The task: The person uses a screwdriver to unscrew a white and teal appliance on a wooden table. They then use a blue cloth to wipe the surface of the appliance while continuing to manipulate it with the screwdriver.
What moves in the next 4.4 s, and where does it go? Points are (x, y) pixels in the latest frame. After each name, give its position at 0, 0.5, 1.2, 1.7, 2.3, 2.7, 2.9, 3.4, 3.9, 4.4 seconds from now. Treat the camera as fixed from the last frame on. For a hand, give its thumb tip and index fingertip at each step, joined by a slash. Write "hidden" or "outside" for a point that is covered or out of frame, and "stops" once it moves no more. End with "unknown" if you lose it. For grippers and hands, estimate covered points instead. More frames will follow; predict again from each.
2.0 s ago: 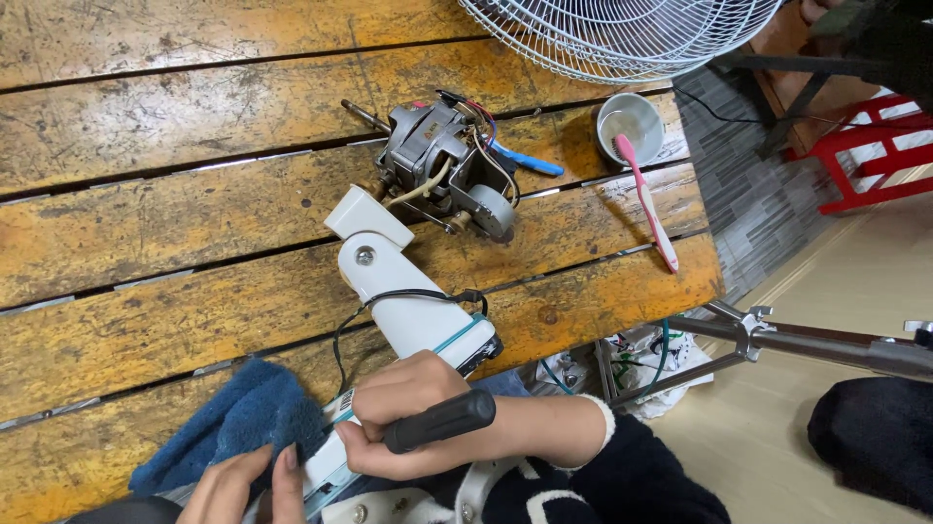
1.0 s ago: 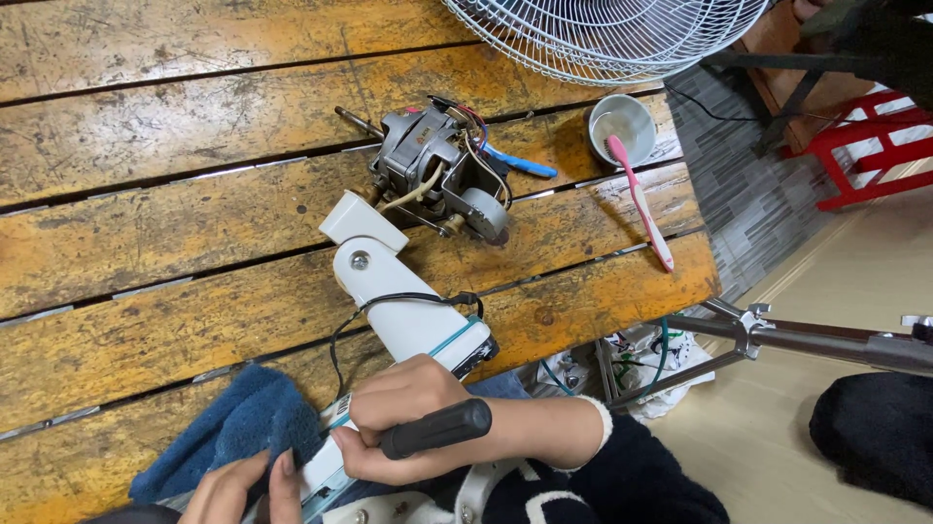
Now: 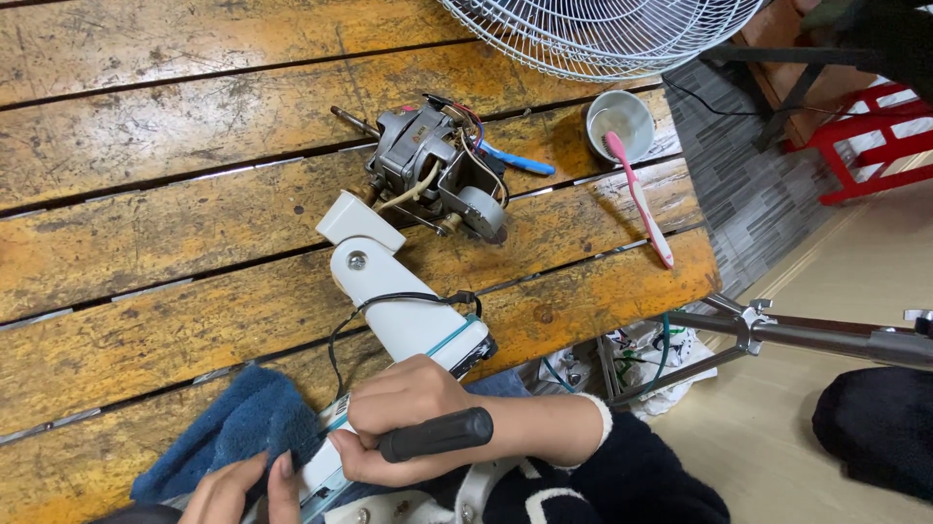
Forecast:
black-handled screwdriver: (423, 438) (429, 421) (419, 417) (409, 427) stops
blue cloth: (241, 434) (242, 434) (190, 448) (176, 451) stops
white and teal fan body: (418, 333) (419, 332) (370, 355) (349, 357) stops
left hand: (282, 456)/(273, 454) (282, 455)/(276, 455) (271, 450)/(263, 459) (262, 450)/(255, 461) stops
right hand: (332, 435)/(389, 439) (331, 435)/(389, 440) (310, 429)/(372, 442) (305, 433)/(363, 443) stops

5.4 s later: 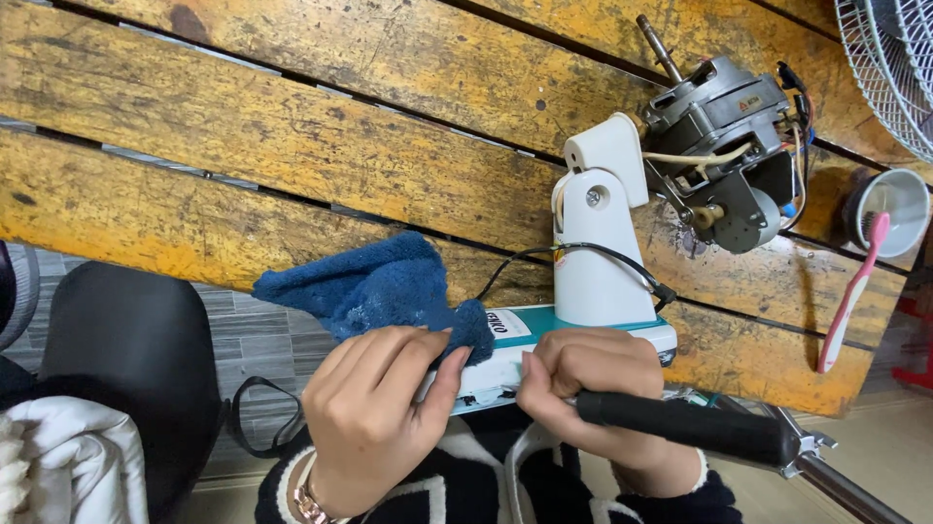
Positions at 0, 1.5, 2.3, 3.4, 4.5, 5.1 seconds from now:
black-handled screwdriver: (656, 418) (780, 428) (769, 429) (685, 405) (681, 392) (682, 392)
blue cloth: (378, 291) (411, 328) (401, 302) (376, 292) stops
white and teal fan body: (595, 306) (630, 322) (625, 335) (603, 303) stops
left hand: (461, 345)/(444, 346) (547, 460)/(535, 430) (442, 325)/(432, 312) (464, 332)/(461, 332) stops
right hand: (514, 357)/(582, 396) (662, 353)/(690, 394) (650, 347)/(676, 390) (543, 342)/(607, 385) (537, 338)/(602, 380) (538, 338)/(601, 379)

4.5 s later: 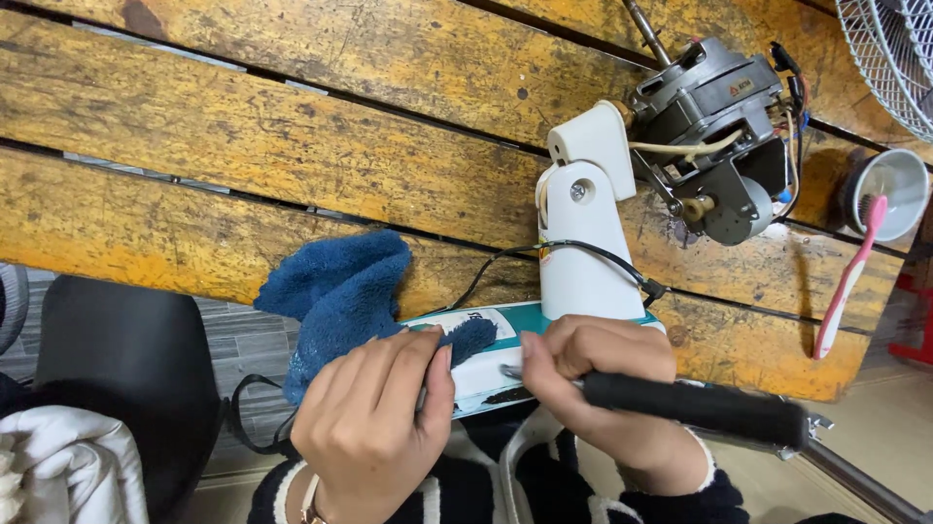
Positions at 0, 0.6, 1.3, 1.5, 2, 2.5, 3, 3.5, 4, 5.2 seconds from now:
black-handled screwdriver: (668, 403) (668, 403) (637, 410) (626, 410) (620, 409) (623, 415) (625, 416) (641, 415) (660, 425) (661, 437)
blue cloth: (345, 300) (346, 299) (370, 308) (359, 299) (363, 302) (356, 299) (359, 300) (348, 294) (348, 293) (340, 287)
white and teal fan body: (585, 303) (585, 303) (589, 301) (565, 294) (566, 294) (559, 291) (562, 291) (554, 285) (555, 284) (539, 278)
left hand: (441, 341)/(437, 341) (443, 344)/(437, 340) (427, 353)/(429, 336) (409, 343)/(404, 325) (408, 345)/(406, 322) (401, 342)/(401, 320) (403, 344)/(402, 322) (396, 337)/(397, 315) (398, 338)/(395, 316) (388, 333)/(380, 306)
right hand: (518, 347)/(585, 391) (519, 347)/(585, 390) (539, 359)/(587, 406) (540, 366)/(580, 407) (538, 371)/(575, 404) (542, 376)/(581, 410) (544, 378)/(583, 411) (555, 380)/(588, 412) (573, 402)/(567, 404) (578, 408)/(567, 410)

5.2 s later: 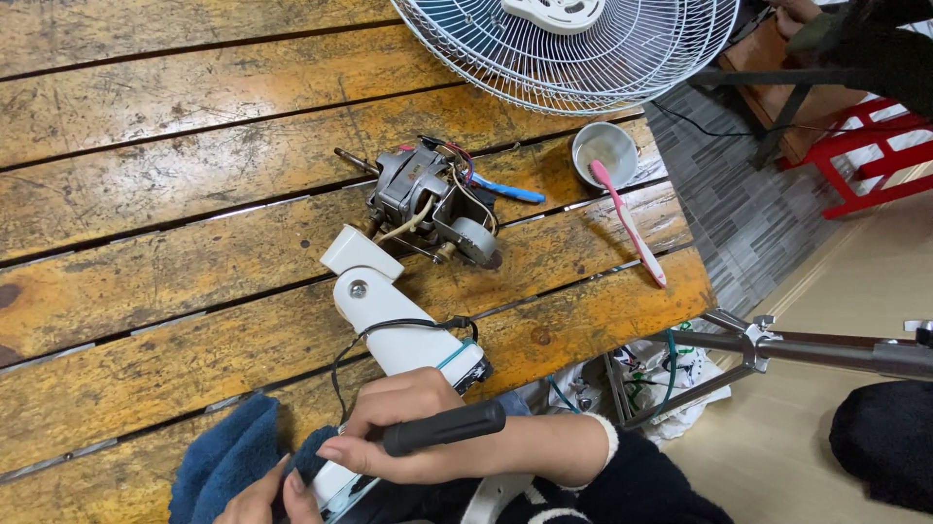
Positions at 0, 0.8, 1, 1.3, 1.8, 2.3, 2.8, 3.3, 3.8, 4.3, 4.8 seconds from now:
black-handled screwdriver: (430, 431) (433, 432) (434, 432) (434, 432) (435, 431) (436, 430) (455, 368) (429, 407) (425, 414) (423, 412) (422, 407)
blue cloth: (235, 457) (235, 458) (234, 457) (235, 457) (234, 459) (236, 459) (204, 469) (185, 475) (183, 469) stops
white and teal fan body: (411, 351) (409, 351) (409, 350) (409, 350) (410, 352) (412, 352) (383, 359) (369, 364) stops
left hand: (294, 472)/(287, 452) (293, 472)/(284, 455) (294, 472)/(285, 454) (295, 470)/(285, 454) (294, 472)/(285, 456) (294, 473)/(285, 456) (285, 473)/(281, 461) (277, 473)/(274, 463) stops
right hand: (327, 447)/(351, 452) (331, 448)/(356, 453) (331, 447)/(354, 452) (331, 447)/(355, 453) (332, 446)/(356, 452) (333, 445)/(356, 448) (353, 416)/(388, 406) (329, 427)/(382, 439) stops

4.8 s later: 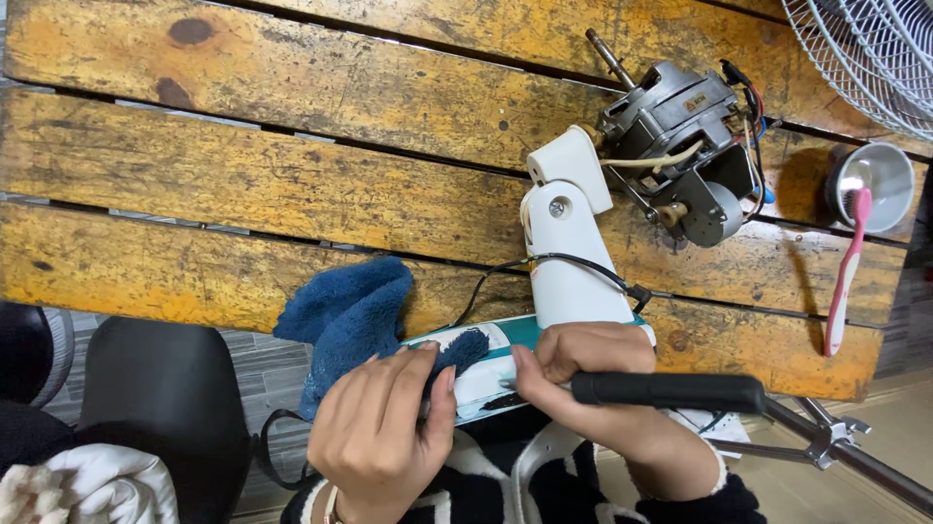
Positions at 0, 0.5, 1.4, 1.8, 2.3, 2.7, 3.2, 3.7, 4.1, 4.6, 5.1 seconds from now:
black-handled screwdriver: (641, 390) (641, 404) (639, 400) (639, 402) (652, 383) (669, 384) (697, 381) (664, 399) (651, 400) (647, 395) (647, 402)
blue cloth: (351, 316) (351, 316) (350, 316) (349, 316) (351, 317) (356, 323) (384, 319) (365, 313) (359, 310) stops
left hand: (446, 369)/(435, 349) (447, 370)/(433, 350) (447, 371)/(433, 351) (446, 372)/(432, 351) (446, 371)/(432, 352) (444, 396)/(445, 383) (522, 400)/(509, 391) (436, 341)/(426, 349) (443, 343)/(436, 354) stops
right hand: (511, 355)/(576, 392) (508, 360)/(574, 393) (508, 359)/(577, 395) (506, 363)/(570, 397) (514, 351)/(571, 389) (530, 346)/(582, 382) (561, 343)/(614, 378) (519, 373)/(559, 389) (517, 353)/(577, 394) stops

